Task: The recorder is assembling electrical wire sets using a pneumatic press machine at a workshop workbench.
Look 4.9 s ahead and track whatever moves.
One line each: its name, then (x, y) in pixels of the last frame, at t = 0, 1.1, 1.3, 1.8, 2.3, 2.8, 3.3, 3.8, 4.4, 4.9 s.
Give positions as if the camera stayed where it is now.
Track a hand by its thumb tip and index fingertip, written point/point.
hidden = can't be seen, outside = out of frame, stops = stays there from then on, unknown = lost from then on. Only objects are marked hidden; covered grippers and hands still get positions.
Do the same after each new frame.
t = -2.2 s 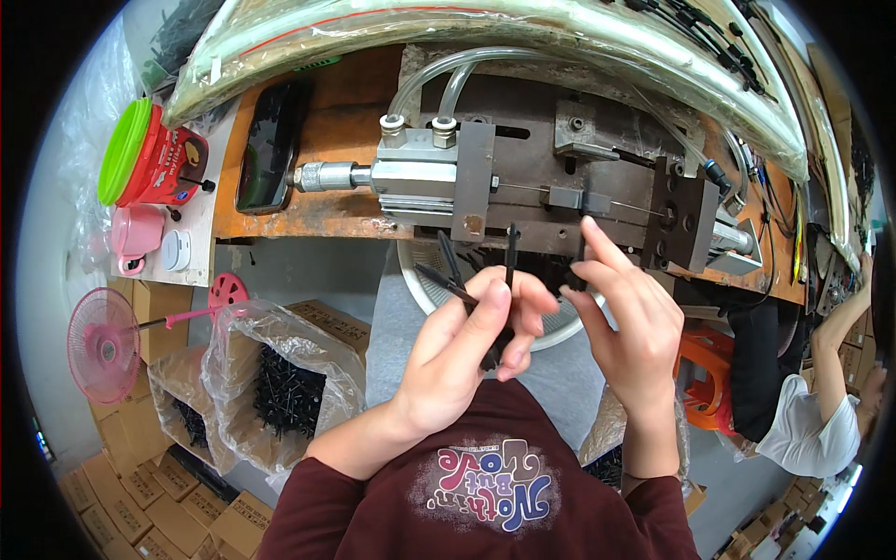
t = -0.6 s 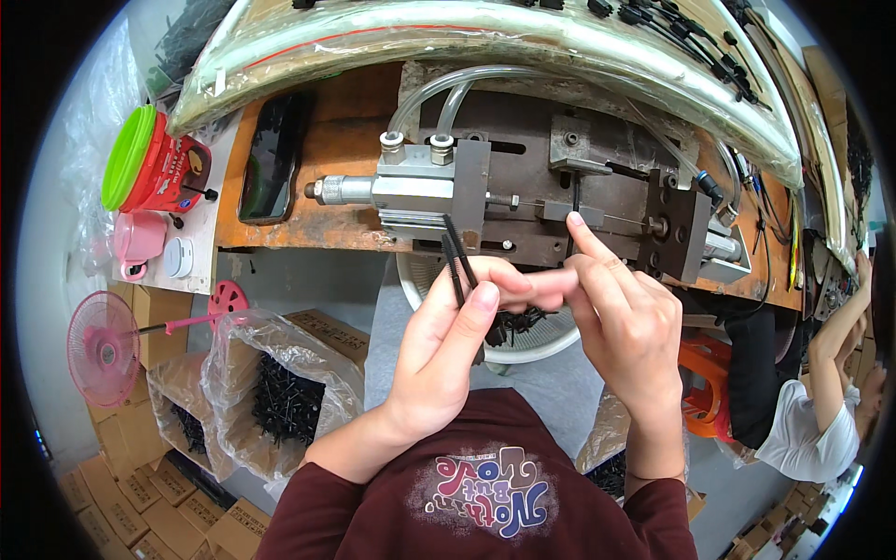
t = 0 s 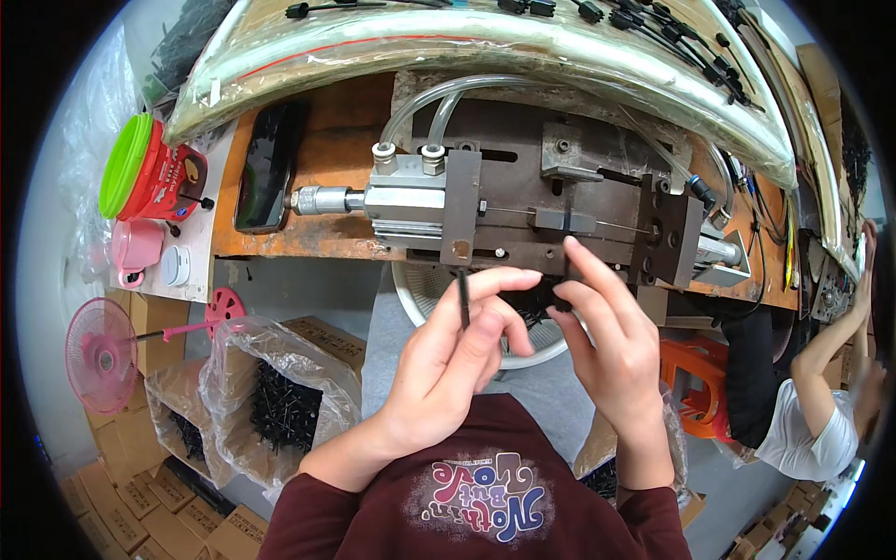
bunch of black plastic stems: hidden (613, 3) (607, 3) outside outside outside outside (733, 106) (749, 249) (718, 288)
black plastic stem with cap: (463, 301) (566, 215) (562, 210) (565, 208) (564, 206) hidden hidden hidden hidden hidden
black plastic stem with cap: hidden hidden hidden hidden hidden hidden hidden (644, 98) (563, 224) hidden
left hand: (499, 321)/(519, 274) (550, 300)/(558, 276) (552, 295)/(557, 273) (550, 298)/(556, 277) (552, 305)/(559, 281) (588, 295)/(613, 234) outside (605, 114)/(614, 65) (543, 308)/(554, 284) (530, 291)/(535, 266)
right hand: (568, 310)/(573, 288) (646, 25)/outside (641, 38)/outside (631, 13)/outside outside unknown

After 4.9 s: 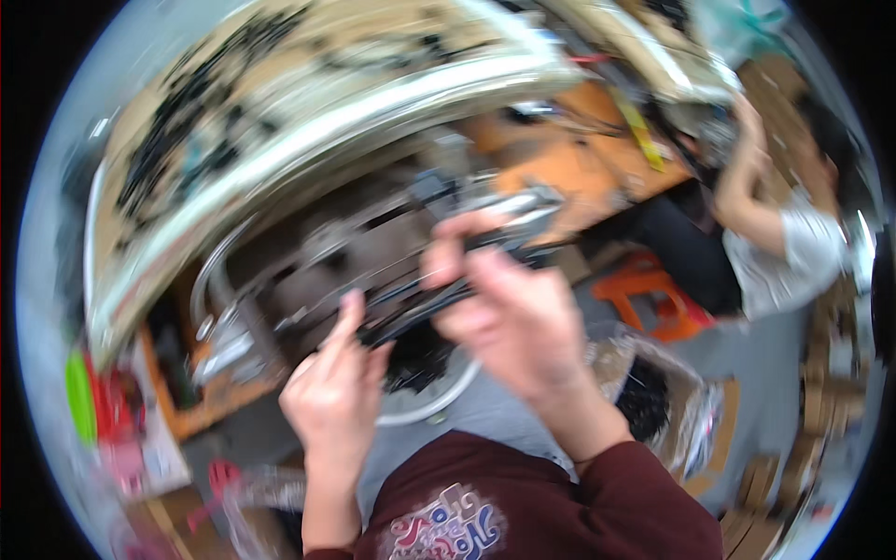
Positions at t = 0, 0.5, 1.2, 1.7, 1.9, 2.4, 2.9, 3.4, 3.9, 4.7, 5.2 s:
bunch of black plastic stems: (483, 269) (486, 332) (521, 324) (508, 325) (519, 337) (507, 347) (485, 358) (478, 355) (505, 354) (517, 320) (533, 349)
black plastic stem with cap: hidden (382, 417) (363, 395) (352, 329) (350, 306) (358, 279) (353, 282) hidden hidden hidden hidden
black plastic stem with cap: hidden hidden hidden hidden hidden hidden hidden (404, 331) (359, 283) hidden hidden
black plastic stem with cap: hidden hidden hidden hidden hidden hidden hidden hidden hidden (390, 370) (362, 283)
left hand: (379, 354)/(365, 336) (378, 449)/(378, 427) (371, 425)/(364, 411) (372, 385)/(361, 363) (387, 373)/(373, 350) (396, 348)/(380, 330) (399, 352)/(382, 332) (428, 404)/(411, 379) (396, 350)/(382, 335) (404, 425)/(388, 395) (393, 354)/(385, 335)
right hand: (488, 254)/(451, 219) (474, 344)/(451, 315) (510, 330)/(485, 302) (485, 336)/(459, 302) (502, 353)/(478, 317) (504, 360)/(481, 330) (473, 378)/(454, 348) (458, 377)/(443, 360) (496, 361)/(487, 364) (513, 329)/(497, 323) (503, 343)/(490, 328)

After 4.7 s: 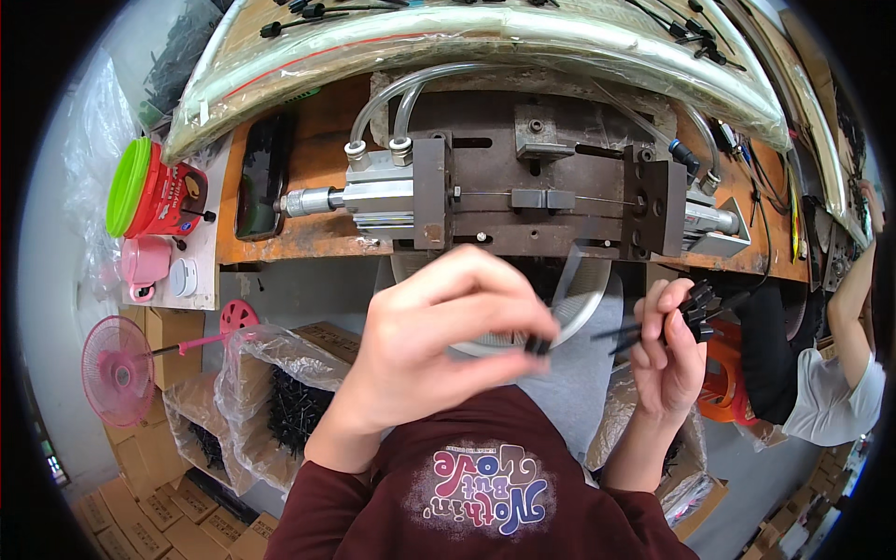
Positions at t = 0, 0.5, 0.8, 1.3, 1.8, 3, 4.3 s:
bunch of black plastic stems: (683, 315) (692, 349) (688, 354) (602, 366) (643, 342) (635, 339) hidden
black plastic stem with cap: (557, 297) (546, 195) (546, 189) hidden hidden hidden hidden
black plastic stem with cap: hidden hidden hidden hidden (593, 310) (545, 217) (545, 217)
left hand: (534, 362)/(546, 322) (537, 281)/(544, 258) (542, 285)/(548, 255) (583, 385)/(590, 331) (568, 374)/(588, 337) (579, 332)/(583, 290) (568, 354)/(577, 307)
right hand: (677, 321)/(662, 307) (672, 329)/(661, 308) (660, 327)/(677, 309) (576, 342)/(582, 291) (609, 312)/(612, 277) (610, 307)/(627, 285) (606, 278)/(617, 240)

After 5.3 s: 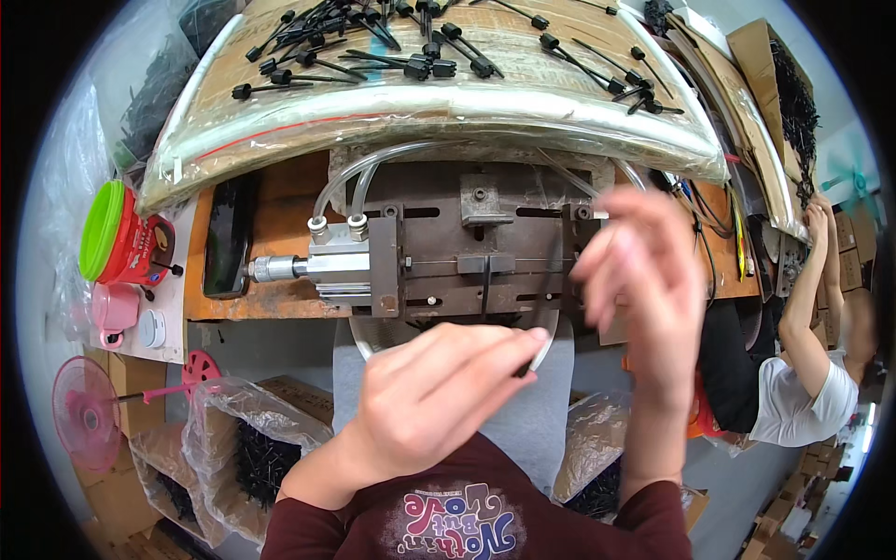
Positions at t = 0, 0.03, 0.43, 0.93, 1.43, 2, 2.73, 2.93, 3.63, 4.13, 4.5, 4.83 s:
bunch of black plastic stems: (637, 92) (637, 92) (622, 79) (546, 67) (601, 79) (598, 258) (556, 313) (608, 306) (596, 394) hidden hidden hidden
black plastic stem with cap: (540, 301) (525, 294) (487, 255) (490, 247) (489, 250) hidden hidden hidden hidden hidden hidden hidden
black plastic stem with cap: hidden hidden hidden hidden hidden hidden (517, 329) (484, 293) (489, 274) hidden hidden hidden
black plastic stem with cap: hidden hidden hidden hidden hidden hidden hidden hidden hidden (635, 370) (616, 373) (567, 335)
left hand: (514, 376)/(527, 346) (508, 372)/(520, 341) (488, 342)/(487, 318) (492, 337)/(492, 314) (517, 324)/(517, 275) (503, 323)/(509, 261) (497, 394)/(513, 367) (480, 366)/(488, 341) (507, 351)/(508, 322) (486, 352)/(495, 323) (486, 338)/(492, 311) (516, 382)/(529, 345)
right hand: (622, 232)/(614, 203) (640, 200)/(637, 164) (646, 97)/(600, 40) (573, 71)/(550, 49) (617, 93)/(597, 64) (573, 245)/(551, 199) (525, 326)/(493, 332) (563, 312)/(543, 300) (583, 340)/(585, 309) (621, 346)/(583, 359) (660, 346)/(583, 339) (557, 293)/(489, 237)

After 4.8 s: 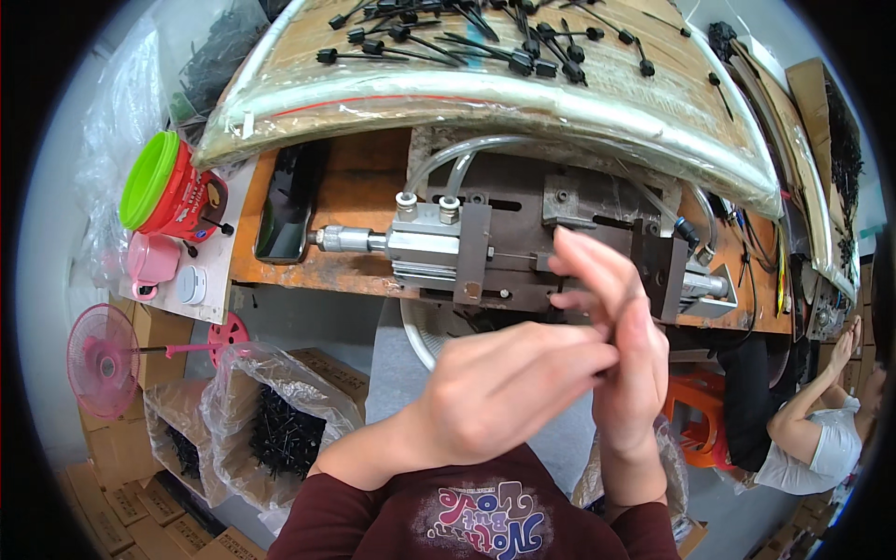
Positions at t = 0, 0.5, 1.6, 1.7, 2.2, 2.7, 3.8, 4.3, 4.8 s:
bunch of black plastic stems: (549, 59) (548, 33) (636, 81) (642, 82) (649, 58) (715, 63) (686, 363) (660, 356) (576, 353)
black plastic stem with cap: (630, 342) (563, 275) (565, 257) (565, 252) (565, 252) (567, 269) hidden hidden hidden
left hand: (581, 382)/(605, 346) (547, 355)/(560, 327) (553, 336)/(558, 316) (553, 334)/(557, 313) (554, 330)/(557, 313) (562, 361)/(566, 333) (554, 342)/(558, 319) (560, 337)/(572, 309) (597, 366)/(577, 290)
right hand: (640, 300)/(579, 239) (501, 51)/(544, 20) (653, 94)/(641, 63) (659, 93)/(642, 61) (640, 74)/(656, 67) (699, 17)/(697, 49) (702, 305)/(675, 346) (670, 310)/(651, 329) (604, 317)/(573, 332)

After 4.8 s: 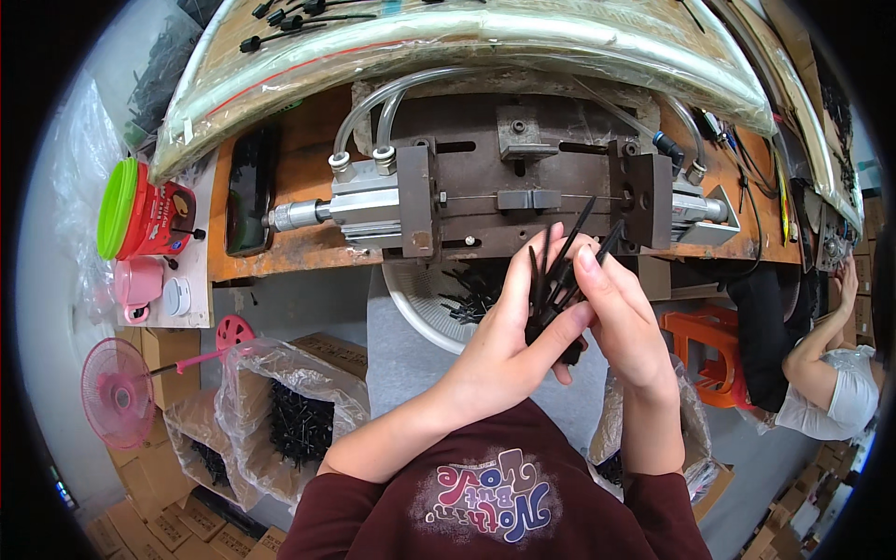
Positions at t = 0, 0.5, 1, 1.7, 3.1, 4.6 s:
bunch of black plastic stems: (557, 297) (532, 294) (537, 293) (476, 289) (489, 297) (479, 296)
black plastic stem with cap: hidden (577, 298) (561, 285) (577, 263) hidden hidden
left hand: (584, 310)/(552, 228) (551, 290)/(550, 243) (531, 282)/(547, 243) (485, 297)/(494, 236) (508, 316)/(522, 249) (522, 292)/(531, 300)
right hand: (583, 252)/(551, 274) (551, 337)/(598, 260) (545, 353)/(547, 316) (568, 317)/(574, 287) (540, 378)/(558, 354) (536, 382)/(559, 352)

